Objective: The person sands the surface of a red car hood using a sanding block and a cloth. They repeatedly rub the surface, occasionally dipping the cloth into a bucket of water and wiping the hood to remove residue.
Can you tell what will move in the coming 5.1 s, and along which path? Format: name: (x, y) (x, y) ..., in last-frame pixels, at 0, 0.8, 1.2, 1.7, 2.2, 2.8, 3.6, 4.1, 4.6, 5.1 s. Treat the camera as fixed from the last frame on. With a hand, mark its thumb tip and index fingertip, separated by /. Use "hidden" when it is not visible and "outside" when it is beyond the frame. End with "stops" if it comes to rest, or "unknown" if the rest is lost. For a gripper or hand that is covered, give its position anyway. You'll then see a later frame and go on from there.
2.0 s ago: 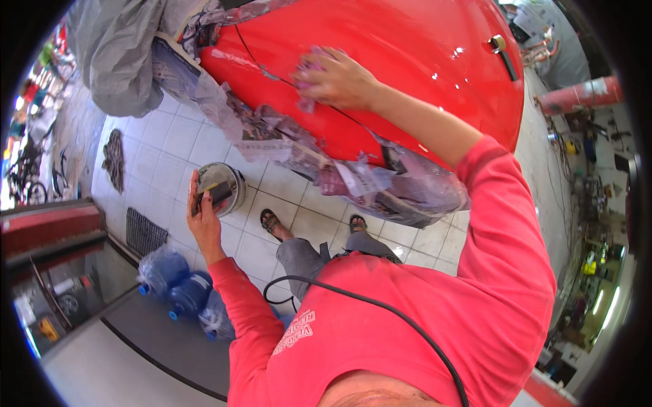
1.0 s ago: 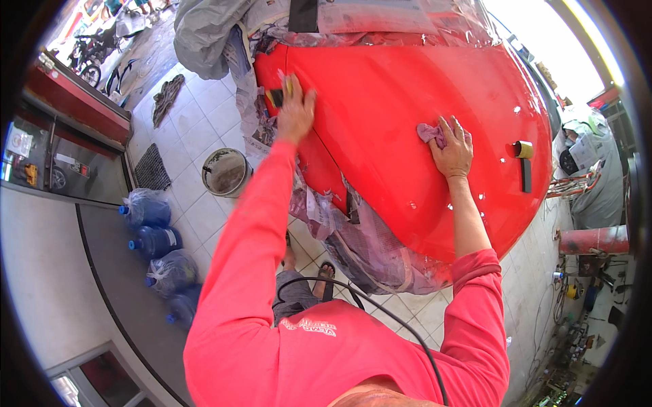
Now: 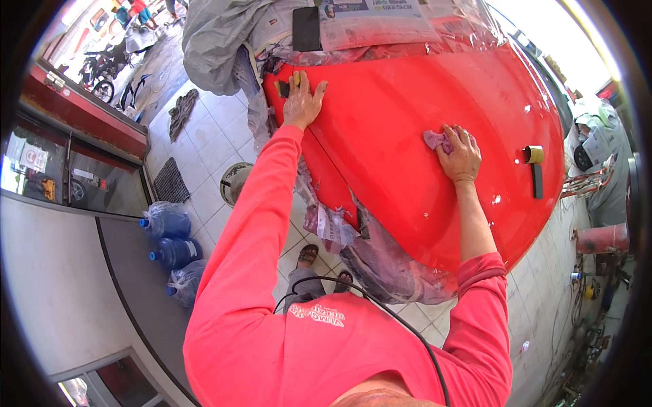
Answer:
pink cloth: (437, 140) (445, 141) (444, 143) (443, 145) (447, 147) (475, 175) stops
black sanding block with sandpaper: (286, 88) (285, 74) (299, 78) (336, 72) (389, 133) (368, 151) (379, 105) (402, 120) (393, 118) (352, 67)
left hand: (330, 96)/(303, 77) (338, 90)/(307, 70) (353, 88)/(318, 68) (380, 91)/(349, 67) (408, 173)/(397, 129) (391, 196)/(392, 157) (415, 136)/(392, 102) (434, 148)/(413, 112) (420, 149)/(405, 111) (363, 104)/(369, 77)
right hand: (440, 144)/(447, 126) (449, 147)/(458, 130) (448, 147)/(457, 132) (449, 148)/(458, 133) (450, 150)/(459, 136) (477, 179)/(487, 168) stops

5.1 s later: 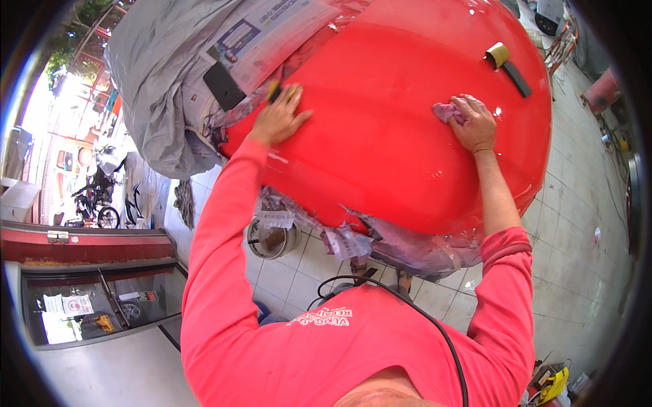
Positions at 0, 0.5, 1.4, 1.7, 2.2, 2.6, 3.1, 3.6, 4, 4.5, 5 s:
pink cloth: (447, 112) (456, 112) (451, 111) (469, 118) (480, 122) (479, 121) (480, 122) (478, 120) (491, 133) stops
black sanding block with sandpaper: (277, 93) (286, 85) (406, 103) (313, 81) (286, 85) (316, 52) (321, 45) (363, 57) (292, 75) (314, 76) (393, 72)
left hand: (308, 118)/(298, 90) (315, 110)/(305, 84) (437, 128)/(410, 93) (376, 98)/(349, 72) (340, 102)/(319, 73) (355, 74)/(334, 47) (360, 66)/(336, 42) (411, 87)/(381, 54) (350, 90)/(324, 66) (372, 104)/(354, 71) (408, 101)/(409, 98)
right hand: (452, 114)/(456, 97) (459, 113)/(463, 97) (456, 113)/(460, 99) (473, 123)/(479, 110) (482, 124)/(488, 115) (481, 122)/(488, 112) (482, 123)/(488, 113) (480, 125)/(486, 114) (494, 137)/(502, 128) stops

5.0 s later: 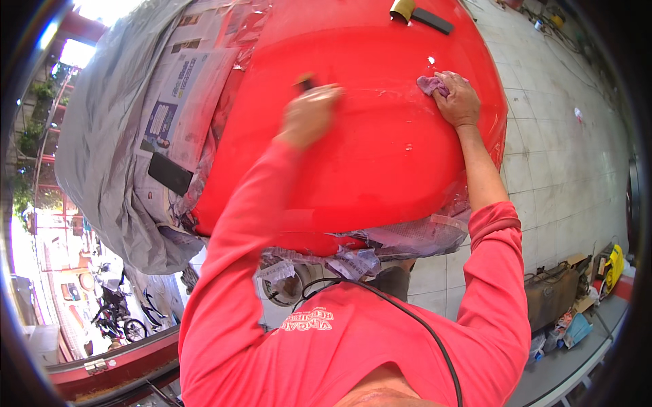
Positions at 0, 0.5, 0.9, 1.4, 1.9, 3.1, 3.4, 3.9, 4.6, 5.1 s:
pink cloth: (431, 85) (427, 83) (426, 85) (432, 88) (436, 88) (432, 87) (435, 87) (443, 88) (533, 187) (475, 293)
black sanding block with sandpaper: (307, 84) (360, 94) (335, 95) (292, 99) (232, 126) (241, 128) (405, 91) (417, 93) (406, 111) (445, 135)
left hand: (335, 103)/(335, 99) (396, 125)/(374, 88) (354, 126)/(353, 97) (317, 139)/(322, 101) (288, 133)/(270, 105) (293, 122)/(258, 109) (438, 118)/(415, 82) (442, 121)/(432, 92) (413, 143)/(429, 124) (442, 165)/(462, 149)
right hand: (435, 87)/(439, 73) (431, 84)/(434, 69) (429, 86)/(433, 72) (436, 89)/(438, 75) (440, 90)/(442, 75) (434, 89)/(439, 76) (438, 90)/(438, 74) (443, 90)/(439, 76) (535, 177)/(535, 168) (482, 283)/(483, 276)

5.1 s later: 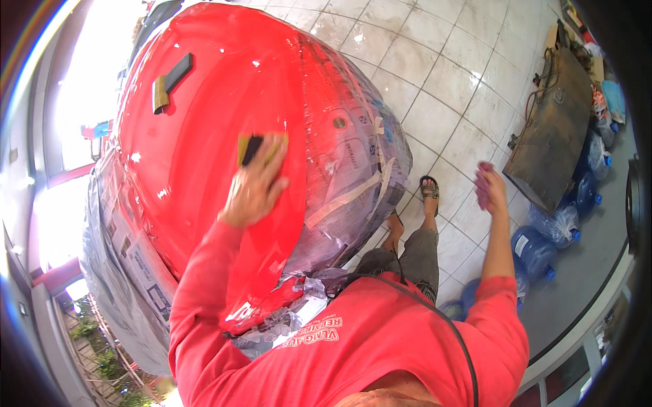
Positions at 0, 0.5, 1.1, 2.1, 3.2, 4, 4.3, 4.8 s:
pink cloth: (483, 185) (491, 213) (494, 245) (475, 268) (480, 259) (498, 207) (494, 231) (496, 232)
black sanding block with sandpaper: (254, 150) (264, 118) (258, 86) (262, 63) (255, 124) (259, 105) (257, 155) (263, 174)
left hand: (282, 167)/(281, 135) (287, 133)/(297, 111) (280, 101)/(290, 80) (285, 79)/(287, 63) (277, 144)/(285, 121) (290, 123)/(290, 102) (281, 177)/(289, 152) (282, 199)/(294, 178)
right hand: (480, 170)/(476, 162) (487, 205)/(485, 207) (492, 240)/(489, 242) (473, 261)/(474, 265) (479, 254)/(481, 258) (497, 211)/(496, 213) (494, 230)/(494, 232) (497, 233)/(495, 233)

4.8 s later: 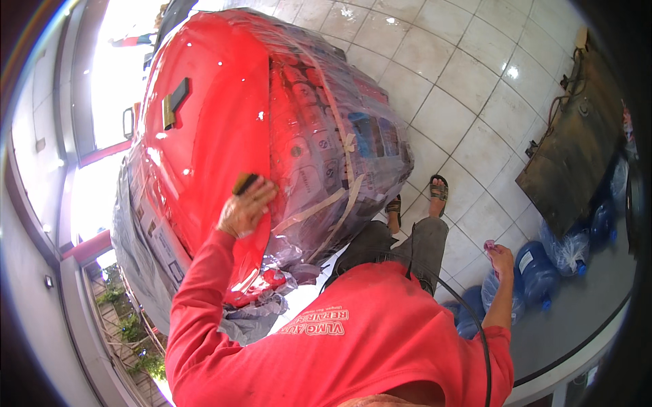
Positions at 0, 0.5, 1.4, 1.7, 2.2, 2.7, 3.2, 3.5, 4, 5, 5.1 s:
pink cloth: (490, 250) (496, 248) (397, 138) (216, 226) (230, 238) (206, 265) (206, 265) (206, 265) (201, 193) (223, 276) (223, 276)
black sanding block with sandpaper: (248, 185) (245, 151) (219, 247) (227, 275) (234, 286) (218, 275) (234, 222) (232, 151) (212, 160) (216, 132) (215, 136)
left hand: (263, 205)/(273, 189) (261, 164)/(271, 147) (236, 240)/(227, 230) (234, 263)/(224, 259) (238, 269)/(228, 270) (220, 274)/(196, 270) (229, 224)/(228, 216) (216, 228)/(196, 231) (200, 194)/(202, 196) (227, 274)/(222, 278) (226, 273)/(222, 277)
right hand: (491, 251)/(490, 251) (494, 249)/(494, 250) (402, 140)/(406, 127) (222, 220)/(215, 189) (231, 222)/(228, 195) (222, 241)/(217, 218) (219, 223)/(209, 203) (223, 145)/(218, 144) (221, 187)/(207, 167) (231, 167)/(206, 134) (233, 164)/(207, 131)

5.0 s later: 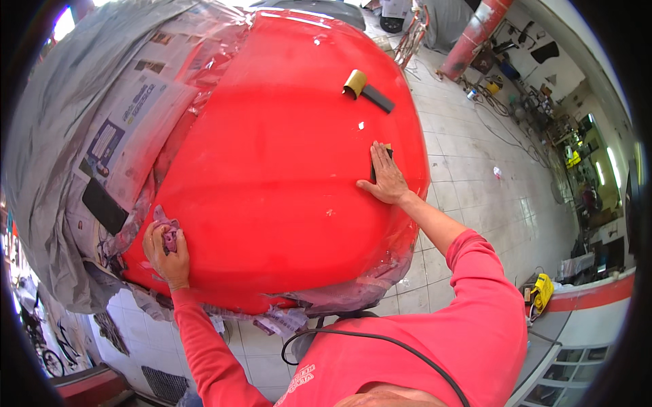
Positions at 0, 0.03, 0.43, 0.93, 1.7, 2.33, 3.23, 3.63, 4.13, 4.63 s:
pink cloth: (167, 230) (168, 230) (163, 228) (169, 229) (170, 228) (164, 231) (146, 222) (243, 208) (285, 206) (354, 208)
black sanding block with sandpaper: (381, 163) (373, 160) (229, 163) (218, 154) (220, 126) (368, 143) (437, 348) (451, 302) (477, 293) (465, 214)
left hand: (176, 233)/(164, 230) (177, 233)/(165, 229) (175, 231)/(164, 227) (179, 230)/(169, 226) (179, 232)/(169, 227) (173, 236)/(164, 232) (156, 217)/(141, 215) (247, 201)/(239, 190) (300, 201)/(269, 191) (364, 176)/(353, 160)
right hand: (345, 184)/(361, 143) (349, 186)/(366, 144) (222, 203)/(219, 147) (206, 199)/(211, 140) (210, 158)/(223, 111) (339, 162)/(365, 129) (447, 338)/(440, 340) (452, 298)/(449, 292) (479, 288)/(477, 288) (466, 217)/(466, 216)

